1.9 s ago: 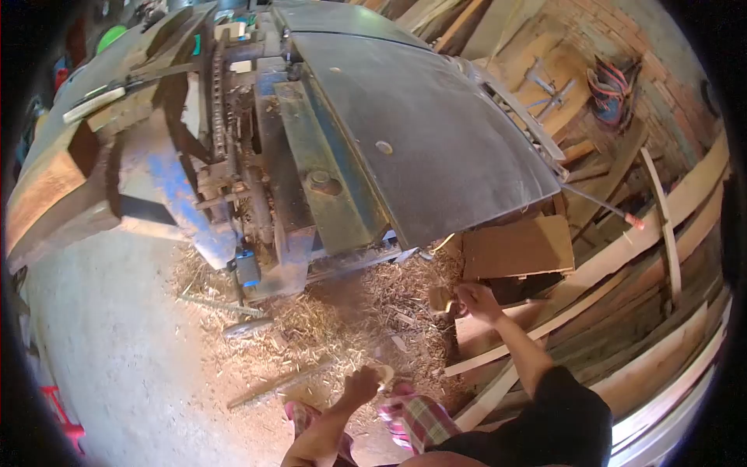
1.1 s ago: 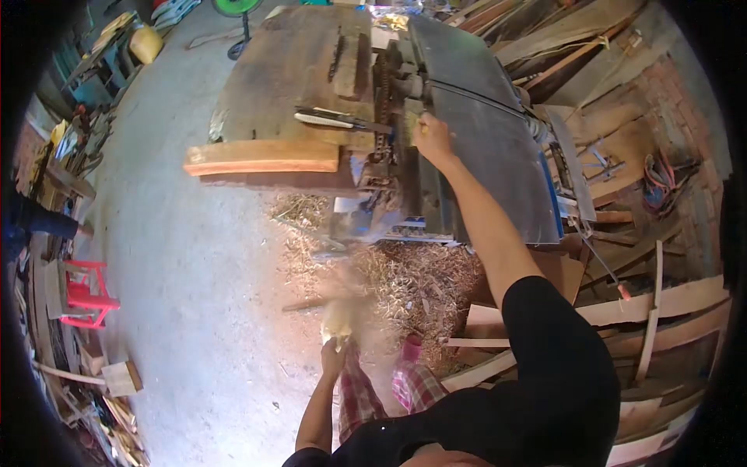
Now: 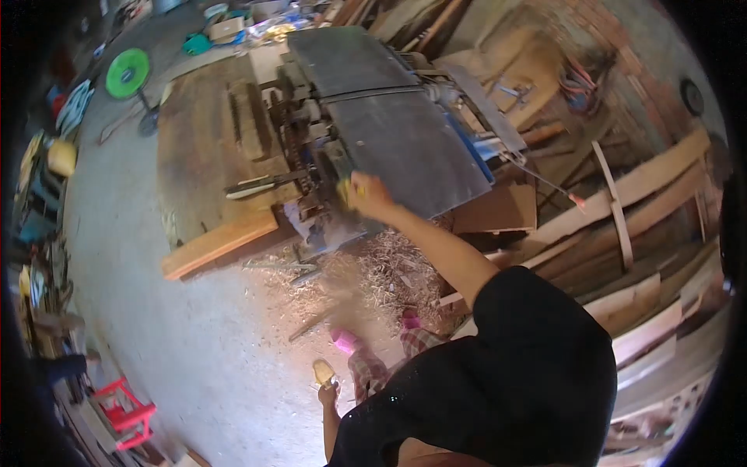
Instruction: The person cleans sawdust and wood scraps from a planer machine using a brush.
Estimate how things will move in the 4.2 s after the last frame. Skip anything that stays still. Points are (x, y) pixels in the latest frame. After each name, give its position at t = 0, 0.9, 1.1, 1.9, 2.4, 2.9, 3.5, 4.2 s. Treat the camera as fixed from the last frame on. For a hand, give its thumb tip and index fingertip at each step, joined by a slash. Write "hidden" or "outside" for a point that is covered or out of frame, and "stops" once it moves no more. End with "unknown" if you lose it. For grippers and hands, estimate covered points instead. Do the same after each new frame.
yellow-handled paintbrush: (349, 190) (539, 154) (539, 143) (517, 151) (510, 127) (518, 147) (491, 159) (495, 150)
yellowish cut plastic jug scoop: (323, 372) (490, 215) (492, 151) (497, 150) (476, 137) stops
left hand: (337, 381)/(333, 384) (479, 221)/(472, 215) (493, 174)/(485, 167) (499, 168)/(491, 160) (472, 132)/(466, 126) (478, 121)/(465, 127) (486, 130)/(466, 138) (469, 128)/(456, 129)
right hand: (350, 185)/(354, 185) (573, 155)/(567, 163) (554, 139)/(553, 143) (521, 148)/(519, 151) (522, 127)/(521, 129) (526, 159)/(526, 156) (492, 153)/(495, 149) (498, 160)/(492, 155)

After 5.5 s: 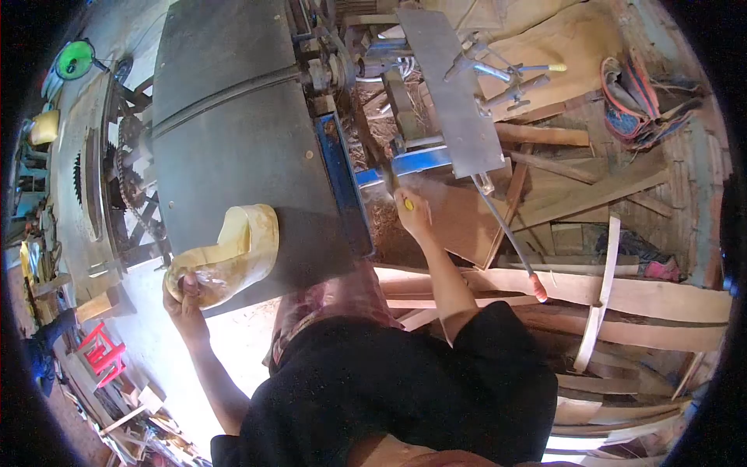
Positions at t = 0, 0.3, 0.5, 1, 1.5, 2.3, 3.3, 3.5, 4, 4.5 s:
yellow-handled paintbrush: (400, 194) (411, 148) (394, 110) hidden hidden hidden hidden hidden hidden hidden
yellowish cut plastic jug scoop: (228, 257) (225, 258) (228, 252) (223, 298) (223, 308) (228, 298) (230, 300) (226, 283) (223, 267) (222, 256)
left hand: (188, 274)/(185, 266) (187, 277)/(185, 267) (193, 274)/(187, 267) (177, 356)/(176, 337) (179, 339)/(176, 316) (201, 337)/(174, 333) (201, 339)/(167, 350) (180, 326)/(164, 333) (165, 303)/(164, 304) (158, 263)/(153, 268)
right hand: (398, 197)/(399, 193) (422, 159)/(420, 159) (398, 110)/(398, 110) (355, 81)/(360, 86) (365, 93)/(370, 93) (364, 115)/(372, 118) (365, 107)/(371, 102) (362, 106)/(366, 102) (367, 111)/(372, 107) (370, 92)/(376, 90)

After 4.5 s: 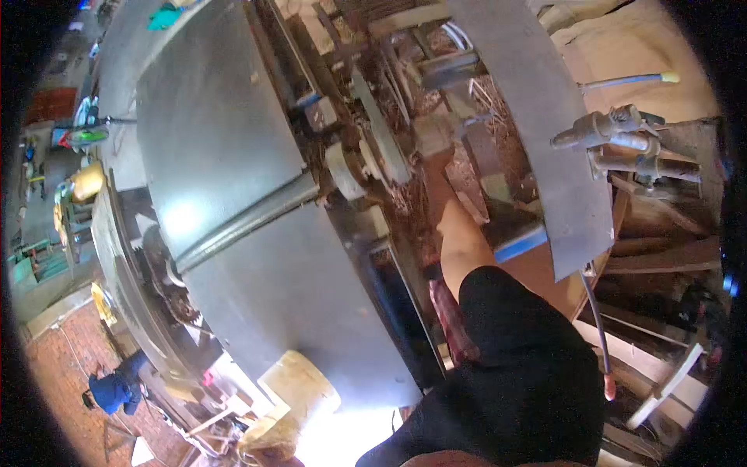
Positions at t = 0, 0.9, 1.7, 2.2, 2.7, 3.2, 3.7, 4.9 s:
yellowish cut plastic jug scoop: (289, 403) (286, 403) (291, 401) (286, 399) (283, 399) (291, 397) (289, 399) (295, 383)
left hand: (235, 437)/(231, 426) (213, 419)/(211, 408) (250, 446)/(260, 450) (251, 452)/(240, 440) (249, 448)/(241, 439) (256, 451)/(247, 442) (247, 431)/(237, 422) (230, 367)/(219, 364)
right hand: (434, 129)/(442, 123) (416, 137)/(425, 126) (437, 183)/(440, 181) (408, 187)/(415, 183) (402, 190)/(403, 189) (402, 200)/(405, 196) (400, 142)/(401, 141) (368, 104)/(370, 105)

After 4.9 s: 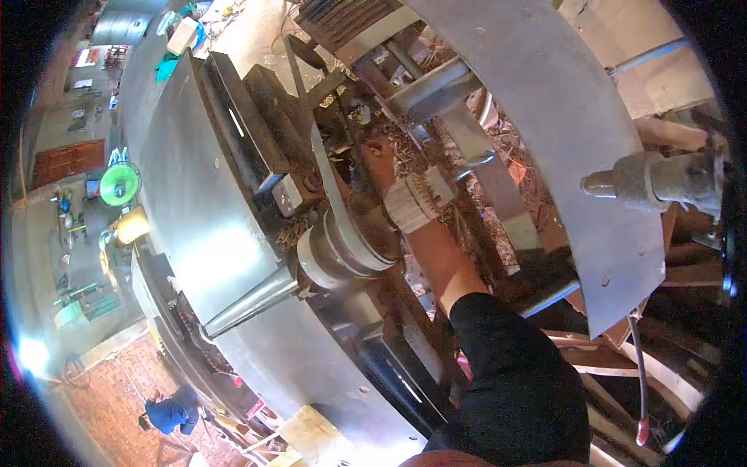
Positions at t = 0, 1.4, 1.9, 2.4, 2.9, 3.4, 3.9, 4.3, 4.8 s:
yellow-handled paintbrush: hidden hidden (392, 135) (449, 214) (532, 369) (537, 381) (502, 299) (495, 263) (634, 343)
yellowish cut plastic jug scoop: (313, 439) (312, 438) (308, 445) (309, 449) outside outside outside outside outside
left hand: (251, 428)/(245, 421) (251, 427)/(242, 421) (265, 445)/(254, 437) outside/(265, 465) outside outside outside outside outside
right hand: (362, 145)/(367, 143) (379, 156)/(381, 146) (411, 182)/(420, 177) (463, 249)/(468, 246) (563, 380)/(557, 383) (564, 387)/(564, 383) (489, 306)/(496, 291) (477, 294)/(477, 286) (664, 346)/(665, 342)

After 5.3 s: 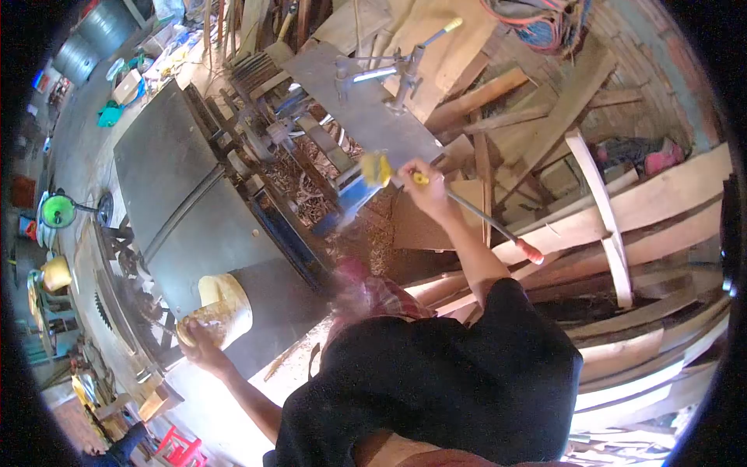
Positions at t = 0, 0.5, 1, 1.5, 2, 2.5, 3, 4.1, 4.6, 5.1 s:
yellow-handled paintbrush: (385, 172) (437, 207) (433, 195) (434, 195) (443, 219) (445, 166) (449, 161) (468, 189) (474, 208) (503, 230)
yellowish cut plastic jug scoop: (218, 313) (220, 319) (227, 316) (228, 313) (223, 313) (227, 302) (227, 290) (224, 297) (226, 300) (222, 304)
left hand: (190, 322)/(186, 320) (193, 323)/(189, 319) (196, 322)/(186, 318) (196, 320)/(188, 318) (193, 324)/(189, 317) (194, 317)/(187, 318) (192, 304)/(187, 307) (190, 313)/(183, 309) (195, 306)/(184, 303) (195, 309)/(184, 309)
right hand: (404, 178)/(406, 175) (444, 212)/(445, 213) (440, 206)/(438, 205) (447, 213)/(447, 212) (456, 219)/(453, 219) (462, 161)/(463, 162) (470, 156)/(468, 159) (495, 175)/(495, 178) (485, 205)/(486, 204) (509, 226)/(514, 224)

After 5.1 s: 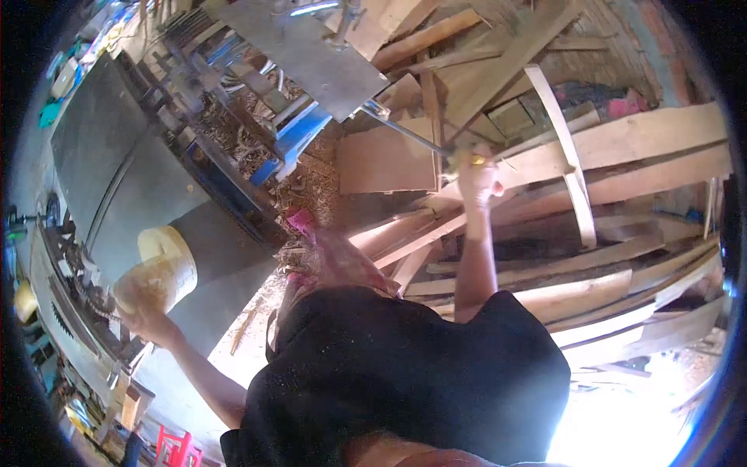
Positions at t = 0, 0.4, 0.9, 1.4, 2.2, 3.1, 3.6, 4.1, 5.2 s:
yellow-handled paintbrush: (460, 158) (385, 123) (341, 137) (360, 226) (319, 277) (246, 389) outside hidden (88, 411)
yellowish cut plastic jug scoop: (159, 273) (156, 271) (157, 271) (208, 367) (234, 404) (250, 460) (217, 460) (191, 458) (86, 375)
left hand: (131, 285)/(122, 288) (129, 284)/(122, 285) (147, 286)/(142, 283) (211, 383)/(208, 383) (258, 424)/(247, 421) (258, 466)/(256, 464) outside/(220, 466) (189, 460)/(189, 458) (85, 378)/(86, 373)
right hand: (467, 153)/(472, 151) (381, 127)/(382, 129) (348, 136)/(346, 137) (352, 209)/(357, 209) (298, 283)/(301, 274) (240, 392)/(240, 384) outside unknown

